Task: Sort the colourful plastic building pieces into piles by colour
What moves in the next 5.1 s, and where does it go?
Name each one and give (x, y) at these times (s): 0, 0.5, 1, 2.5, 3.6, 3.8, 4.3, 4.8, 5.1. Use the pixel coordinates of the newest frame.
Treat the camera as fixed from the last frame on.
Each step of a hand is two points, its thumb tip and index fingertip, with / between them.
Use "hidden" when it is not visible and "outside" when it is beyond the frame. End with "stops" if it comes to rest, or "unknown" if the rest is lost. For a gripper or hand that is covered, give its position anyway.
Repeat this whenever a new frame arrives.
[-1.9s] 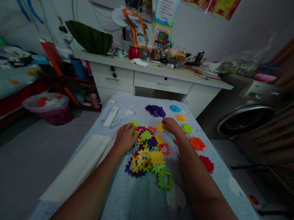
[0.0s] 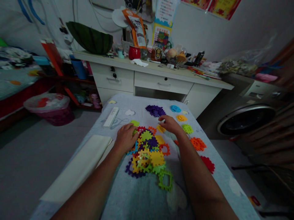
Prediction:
purple plastic piece: hidden hidden (151, 129) (152, 122) (157, 114) stops
small yellow gear piece: (161, 128) (161, 128) (161, 128) (161, 128) (161, 128) (161, 128) (162, 128) (173, 116) (179, 114)
right hand: (161, 124)/(159, 122) (156, 125)/(154, 124) (153, 129)/(151, 127) (156, 121)/(155, 118) (163, 120)/(161, 117) (162, 125)/(162, 122) (164, 128)/(163, 125) (177, 115)/(176, 114) (183, 116)/(182, 114)

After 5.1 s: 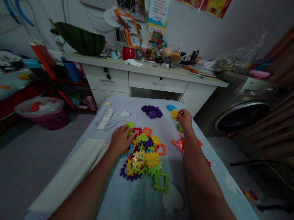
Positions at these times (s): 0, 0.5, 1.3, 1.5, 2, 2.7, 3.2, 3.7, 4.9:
right hand: (179, 115)/(177, 113) (180, 117)/(178, 114) (177, 118)/(176, 115) (176, 118)/(176, 116) (175, 118)/(174, 117) (173, 118)/(172, 117) (174, 116)/(173, 113) (177, 116)/(175, 112) (171, 119)/(168, 118)

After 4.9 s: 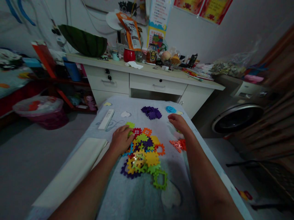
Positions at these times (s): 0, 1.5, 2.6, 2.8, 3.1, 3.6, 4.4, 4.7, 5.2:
orange window piece: (147, 132) (189, 135) (193, 143) (193, 143) (193, 143) (193, 143) hidden hidden hidden
orange frame piece: (159, 150) (159, 150) (159, 150) (159, 149) (161, 146) (169, 144) (192, 141) stops
right hand: (170, 120)/(167, 119) (192, 135)/(191, 132) (167, 145)/(164, 142) (163, 149)/(160, 144) (165, 150)/(161, 146) (173, 143)/(169, 138) (192, 139)/(190, 134) (166, 142)/(164, 138) (159, 140)/(156, 139)

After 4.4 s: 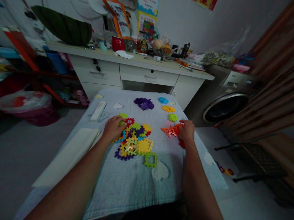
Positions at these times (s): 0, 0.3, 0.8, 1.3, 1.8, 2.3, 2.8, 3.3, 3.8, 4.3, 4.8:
round yellow gear piece: (147, 128) (147, 128) (147, 125) (166, 109) (165, 107) (168, 109) (168, 109) (168, 109) hidden hidden hidden
solid yellow square piece: (145, 145) (145, 145) (145, 145) (145, 145) (145, 145) (145, 145) (143, 144) (143, 131) (161, 109) (172, 106) hidden
right hand: (181, 125)/(179, 121) (157, 128)/(155, 125) (150, 128)/(148, 127) (170, 110)/(169, 108) (170, 107)/(169, 106) (153, 121)/(152, 120) (144, 150)/(141, 136) (145, 132)/(144, 128) (164, 110)/(166, 110) (175, 107)/(173, 107) (169, 111)/(167, 110)

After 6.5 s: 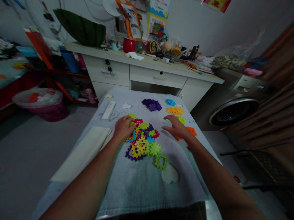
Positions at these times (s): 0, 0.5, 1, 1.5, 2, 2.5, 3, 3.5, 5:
green frame piece: (161, 161) (158, 153) (152, 139) (154, 135) (159, 132) (177, 120) (174, 119) stops
solid green gear piece: (155, 149) (154, 149) (150, 139) (152, 135) (154, 134) (154, 134) (154, 134) (155, 133) (174, 118)
right hand: (163, 128)/(163, 119) (150, 168)/(155, 136) (144, 150)/(148, 122) (147, 144)/(151, 123) (156, 139)/(158, 126) (174, 123)/(176, 119) (172, 123)/(173, 119) (154, 138)/(153, 129) (173, 122)/(174, 115)

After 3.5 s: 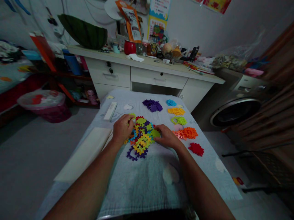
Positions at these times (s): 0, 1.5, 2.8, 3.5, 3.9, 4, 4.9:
solid green gear piece: (156, 134) (175, 119) (172, 120) stops
purple gear piece: hidden hidden (150, 124) (146, 122) (151, 111) (150, 109) (150, 108)
right hand: (155, 139)/(154, 130) (174, 123)/(174, 116) (149, 130)/(149, 121) (150, 123)/(149, 121) (155, 109)/(154, 112) (153, 107)/(153, 110) (140, 123)/(140, 117)

